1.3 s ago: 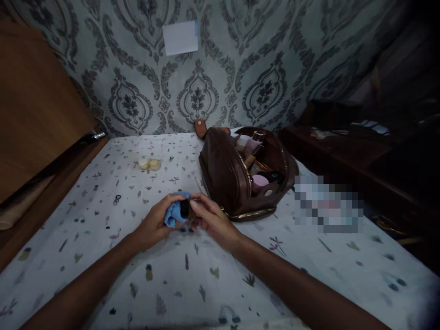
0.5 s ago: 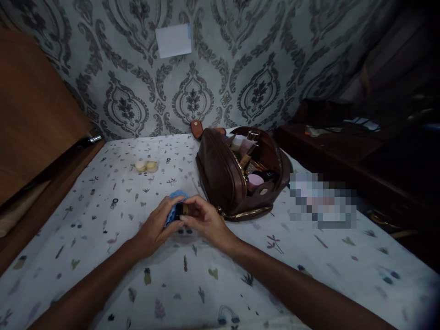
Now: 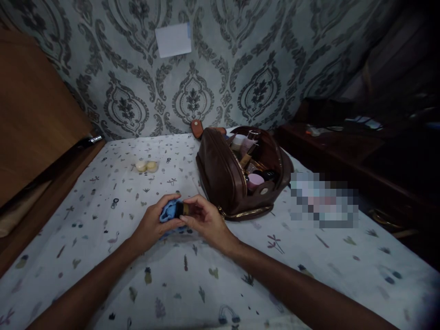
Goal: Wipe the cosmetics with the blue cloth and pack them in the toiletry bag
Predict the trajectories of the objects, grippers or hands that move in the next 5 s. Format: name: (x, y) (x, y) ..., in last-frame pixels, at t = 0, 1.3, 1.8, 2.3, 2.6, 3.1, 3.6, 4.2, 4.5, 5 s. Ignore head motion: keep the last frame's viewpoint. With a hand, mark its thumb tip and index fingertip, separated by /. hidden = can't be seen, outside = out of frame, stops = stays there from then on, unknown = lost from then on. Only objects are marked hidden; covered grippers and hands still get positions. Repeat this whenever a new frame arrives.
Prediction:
blue cloth: (168, 213) (173, 221) (172, 213) (172, 203) (185, 196) (214, 182) (223, 184) (220, 188) (216, 194) (158, 189)
dark jar with black lid: (181, 210) (182, 213) (183, 210) (185, 201) (202, 193) (272, 157) (239, 154) (234, 154) (235, 154) (238, 156)
left hand: (184, 218)/(180, 199) (172, 215)/(179, 206) (179, 215)/(179, 201) (179, 201)/(172, 194) unknown
right hand: (180, 218)/(183, 206) (183, 221)/(179, 218) (186, 221)/(185, 200) (192, 218)/(185, 189) (221, 219)/(205, 188) (290, 168)/(285, 141) (255, 165)/(246, 155) (252, 161)/(240, 158) (253, 155)/(243, 154) (281, 189)/(263, 172)

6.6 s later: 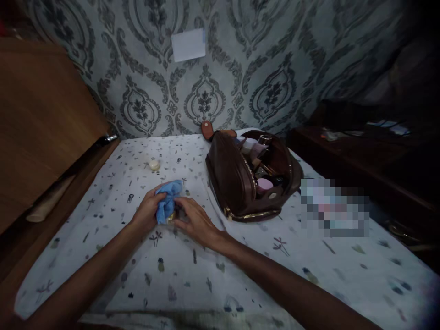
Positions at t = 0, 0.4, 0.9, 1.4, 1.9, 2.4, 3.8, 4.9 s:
blue cloth: (167, 200) (161, 194) (171, 201) (183, 200) (176, 203) (173, 225) (177, 204) (167, 201)
small cream jar with yellow lid: (171, 216) (167, 218) (173, 224) (178, 214) (183, 204) (182, 207) (185, 208) (181, 206)
left hand: (170, 195)/(173, 184) (159, 190)/(163, 179) (166, 194)/(170, 189) (179, 213)/(185, 194) (178, 208)/(182, 196) (173, 197)/(180, 202) (180, 207)/(183, 198) (174, 202)/(174, 196)
right hand: (172, 221)/(171, 203) (172, 222)/(169, 215) (165, 236)/(168, 220) (183, 204)/(183, 200) (180, 209)/(188, 203) (179, 216)/(179, 199) (185, 199)/(188, 212) (180, 224)/(179, 198)

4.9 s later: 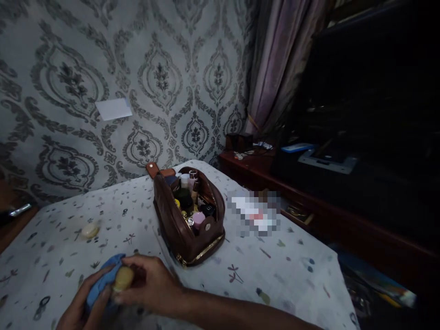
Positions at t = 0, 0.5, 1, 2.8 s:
blue cloth: (103, 280) hidden hidden (162, 244)
small cream jar with yellow lid: (123, 280) (143, 267) (206, 190) (194, 207)
right hand: (106, 321)/(114, 271) (131, 295)/(134, 258) (204, 202)/(205, 185) (194, 204)/(191, 205)

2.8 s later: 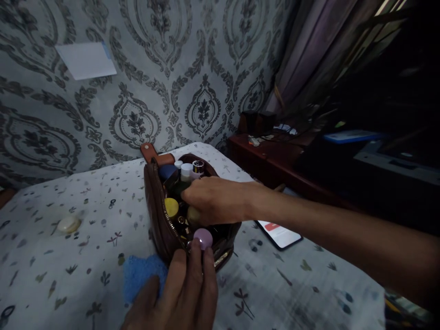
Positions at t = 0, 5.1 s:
right hand: (195, 213)/(190, 211) (206, 204)/(205, 211)

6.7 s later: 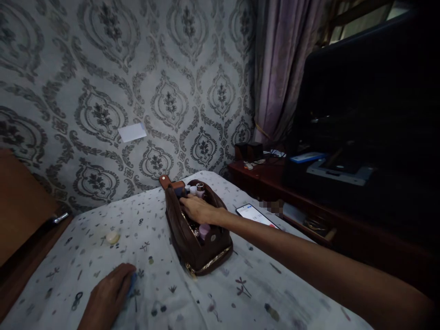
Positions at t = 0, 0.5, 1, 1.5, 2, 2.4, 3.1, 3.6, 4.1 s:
blue cloth: (131, 286) (104, 256) (120, 261) (138, 268) (138, 281) (136, 277) (143, 284) (140, 280) (134, 267)
small cream jar with yellow lid: (112, 237) (111, 236) (126, 247) (146, 259) (153, 273) (149, 274) (155, 271) (153, 267) (152, 262)
left hand: (128, 273)/(134, 271) (99, 239)/(103, 233) (122, 246)/(126, 238) (142, 263)/(142, 249) (148, 268)/(147, 273) (127, 254)/(138, 251) (154, 283)/(151, 265) (151, 281)/(150, 258) (133, 259)/(134, 266)
right hand: (185, 207)/(181, 208) (165, 252)/(156, 254) (149, 285)/(140, 282) (148, 279)/(147, 262) (145, 282)/(147, 265) (142, 279)/(148, 268) (145, 267)/(153, 273) (143, 276)/(152, 262) (145, 271)/(154, 259)

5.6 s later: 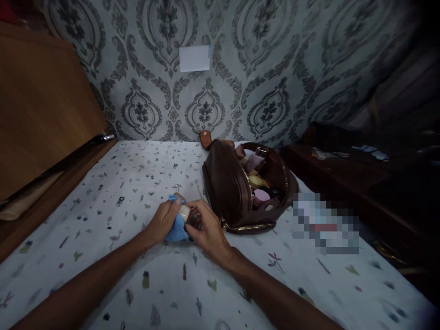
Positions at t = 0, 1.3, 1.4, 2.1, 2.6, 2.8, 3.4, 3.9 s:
blue cloth: (177, 225) (178, 224) (177, 224) (176, 219) (175, 214) (176, 211) (178, 201) (179, 211)
small cream jar with yellow lid: (184, 214) (185, 212) (185, 212) (186, 213) (185, 220) (189, 220) (191, 206) (187, 215)
left hand: (180, 197)/(185, 208) (181, 201)/(185, 208) (182, 201)/(185, 207) (181, 206)/(182, 204) (179, 208)/(181, 204) unknown
right hand: (187, 223)/(184, 210) (186, 210)/(185, 216) (185, 212)/(186, 214) (185, 217)/(188, 212) (197, 213)/(184, 223) (200, 218)/(187, 209) (191, 216)/(189, 196) (201, 211)/(188, 206)

